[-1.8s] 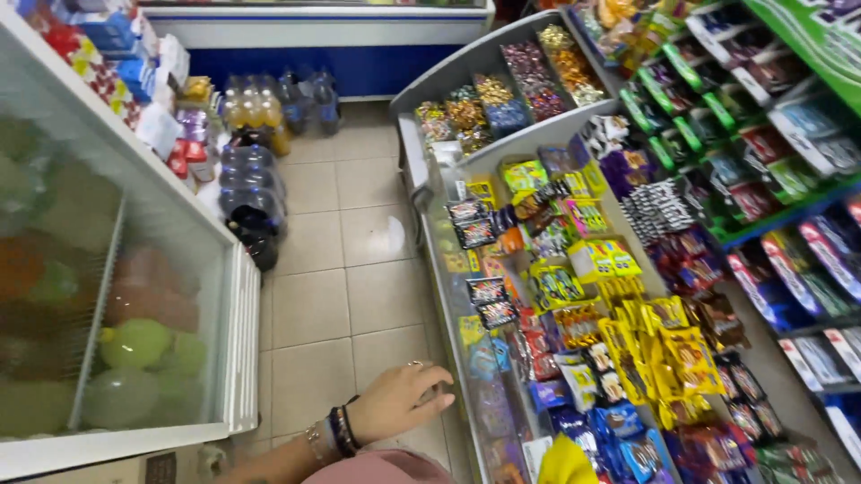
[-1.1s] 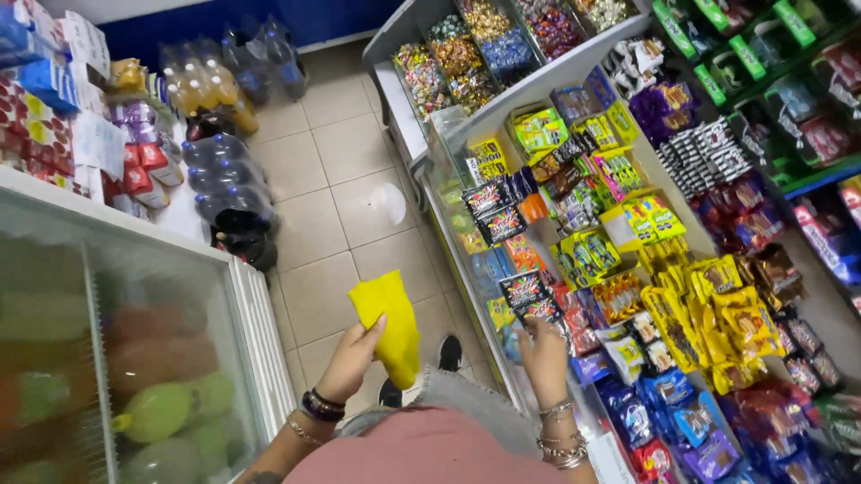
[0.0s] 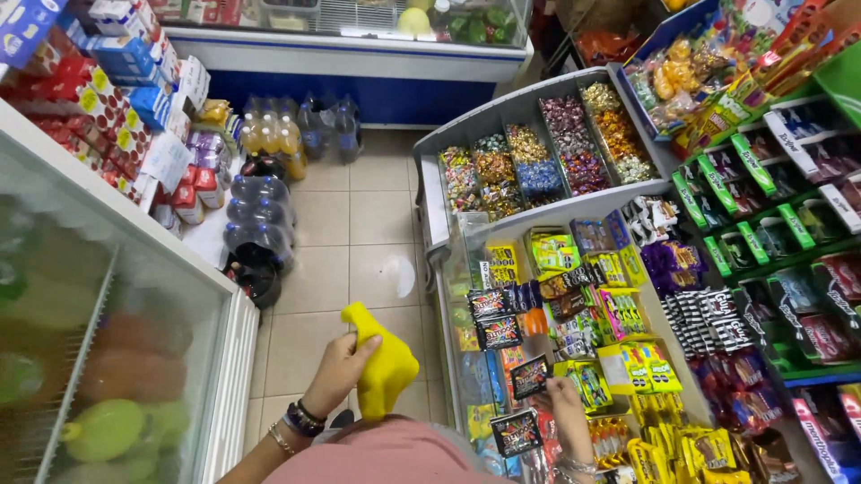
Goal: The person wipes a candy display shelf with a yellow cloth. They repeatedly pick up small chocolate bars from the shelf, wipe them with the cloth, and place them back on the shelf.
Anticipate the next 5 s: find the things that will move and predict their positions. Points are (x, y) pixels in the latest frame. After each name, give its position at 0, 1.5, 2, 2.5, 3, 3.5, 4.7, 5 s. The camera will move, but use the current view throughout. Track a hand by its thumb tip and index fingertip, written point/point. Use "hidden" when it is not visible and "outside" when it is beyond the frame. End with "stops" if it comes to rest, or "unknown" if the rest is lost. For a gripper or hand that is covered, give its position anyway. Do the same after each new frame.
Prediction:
yellow cloth: (381, 363) (392, 347) (371, 318) (379, 321) (375, 350) (222, 394) outside outside
small black candy packet: (530, 376) (394, 325) hidden hidden hidden hidden hidden hidden
left hand: (379, 338)/(376, 348) (381, 313)/(413, 311) (352, 288)/(384, 293) (378, 297)/(406, 302) (376, 344)/(415, 346) (224, 407)/(236, 356) outside outside
right hand: (549, 382)/(542, 386) (394, 348)/(390, 313) (361, 376)/(319, 345) (347, 348)/(379, 293) (358, 333)/(384, 281) (250, 444)/(217, 397) outside outside

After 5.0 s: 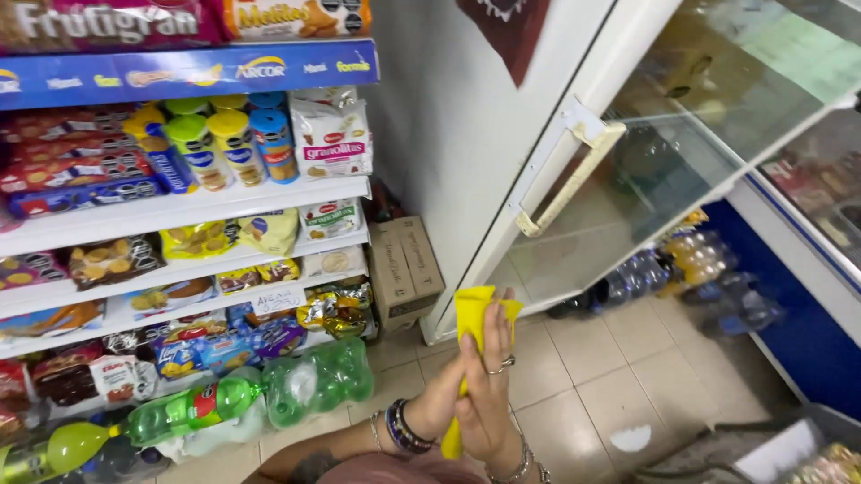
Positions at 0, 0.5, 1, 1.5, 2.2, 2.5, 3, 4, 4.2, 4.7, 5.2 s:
yellow cloth: (472, 329) (544, 378) (408, 367) (327, 337) (339, 329) (344, 341) (406, 332) outside outside (624, 465) (660, 483)
small black candy packet: hidden hidden hidden (365, 350) (358, 371) (360, 390) (451, 424) outside outside outside outside
left hand: (472, 351)/(494, 325) (521, 409)/(548, 395) (421, 374)/(450, 366) (350, 336)/(352, 332) (345, 353)/(367, 316) (329, 328)/(356, 331) (415, 333)/(414, 349) outside outside (655, 466)/(614, 438) (689, 480)/(667, 475)
right hand: (472, 396)/(476, 339) (509, 443)/(523, 370) (396, 375)/(430, 311) (371, 339)/(388, 320) (365, 387)/(360, 344) (376, 416)/(349, 378) (500, 432)/(469, 405) outside outside outside outside

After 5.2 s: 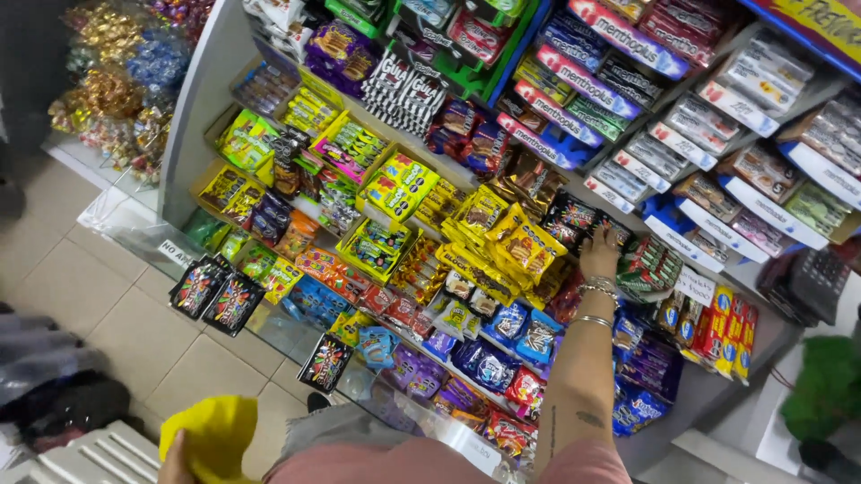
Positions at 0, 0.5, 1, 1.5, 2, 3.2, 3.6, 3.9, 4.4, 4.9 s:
yellow cloth: (213, 436) (216, 448) outside (229, 476) outside outside (342, 467) outside outside (240, 462)
small black candy packet: (609, 234) (601, 264) stops
small black candy packet: (326, 363) (326, 363) (336, 343) outside outside outside outside outside outside (513, 308)
left hand: (185, 427)/(200, 418) (171, 446)/(207, 424) outside/(160, 474) outside/(242, 474) outside outside (333, 446)/(367, 433) outside/(284, 449) outside/(192, 462) (243, 444)/(248, 438)
right hand: (588, 236)/(602, 222) (347, 355)/(361, 304) (350, 325)/(364, 308) (307, 427)/(302, 418) outside outside outside/(317, 464) outside/(255, 397) (242, 472)/(266, 446) (515, 316)/(523, 338)

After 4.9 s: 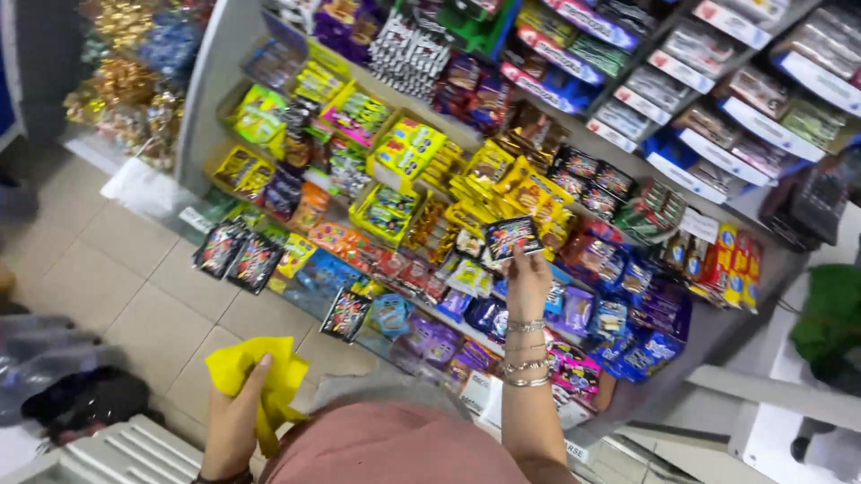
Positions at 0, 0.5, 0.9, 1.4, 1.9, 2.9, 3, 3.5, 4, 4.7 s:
yellow cloth: (262, 376) (306, 355) (302, 367) (243, 404) (118, 415) outside outside outside outside outside
small black candy packet: (513, 238) (607, 185) (596, 171) (598, 201) stops
small black candy packet: (346, 316) (346, 316) (346, 316) (345, 312) (335, 310) outside outside outside outside outside
left hand: (265, 359)/(269, 358) (316, 340)/(306, 343) (289, 381)/(294, 349) (194, 385)/(217, 375) (62, 449)/(106, 394) outside outside outside outside outside
right hand: (515, 247)/(524, 266) (591, 196)/(594, 181) (578, 173)/(592, 172) (362, 311)/(373, 286) (358, 295)/(375, 286) outside outside outside outside outside

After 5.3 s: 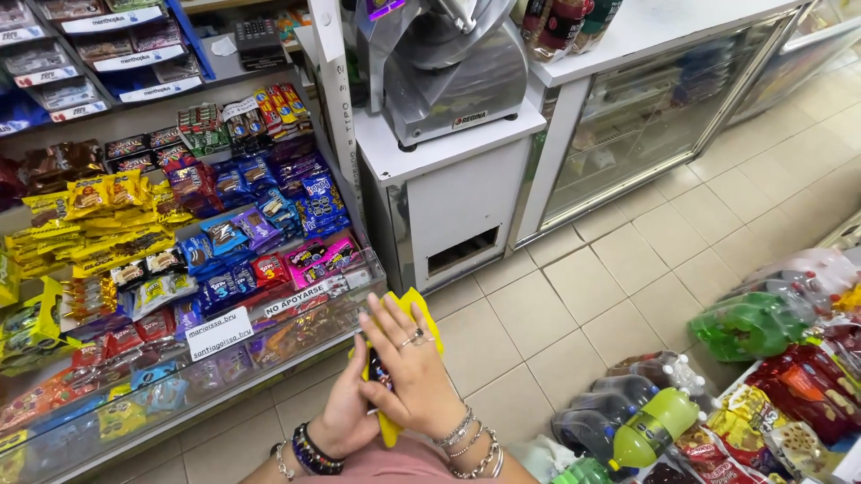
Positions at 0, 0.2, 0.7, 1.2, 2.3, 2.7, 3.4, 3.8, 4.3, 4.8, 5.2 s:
yellow cloth: (410, 329) (415, 323) (371, 358) (250, 369) outside (34, 427) outside outside outside outside outside
small black candy packet: (378, 368) (366, 386) (384, 355) (200, 414) (163, 151) (168, 164) (131, 161) stops
left hand: (372, 355)/(399, 327) (375, 371)/(385, 343) (369, 353)/(390, 333) (219, 371)/(258, 344) (5, 409)/(14, 418) outside/(39, 425) outside outside outside outside outside
right hand: (364, 386)/(356, 320) (350, 392)/(340, 334) (380, 347)/(381, 293) (185, 399)/(158, 357) (174, 146)/(179, 138) (184, 168)/(181, 152) outside outside outside outside outside

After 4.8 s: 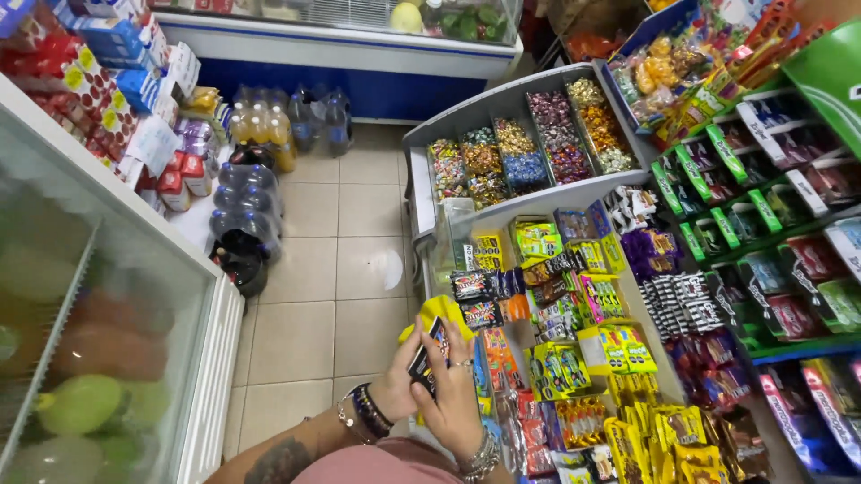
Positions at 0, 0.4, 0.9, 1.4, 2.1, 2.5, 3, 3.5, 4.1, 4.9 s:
yellow cloth: (439, 327) (430, 387) (395, 405) (373, 364) (393, 349) (403, 383) (492, 409) (531, 439) (532, 438) (501, 410)
small black candy packet: (429, 355) (438, 407) (422, 378) (416, 399) (354, 374) (440, 371) (541, 465) outside outside outside
left hand: (442, 383)/(418, 324) (424, 386)/(456, 372) (417, 387)/(434, 361) (368, 345)/(397, 349) (365, 360)/(408, 358) (425, 393)/(446, 383) (497, 440)/(510, 421) (539, 467)/(541, 447) (545, 462)/(542, 445) (505, 410)/(501, 403)
right hand: (415, 380)/(424, 330) (421, 432)/(446, 378) (404, 401)/(430, 357) (434, 391)/(430, 379) (335, 399)/(346, 345) (437, 365)/(454, 338) (541, 474)/(546, 471) outside outside outside

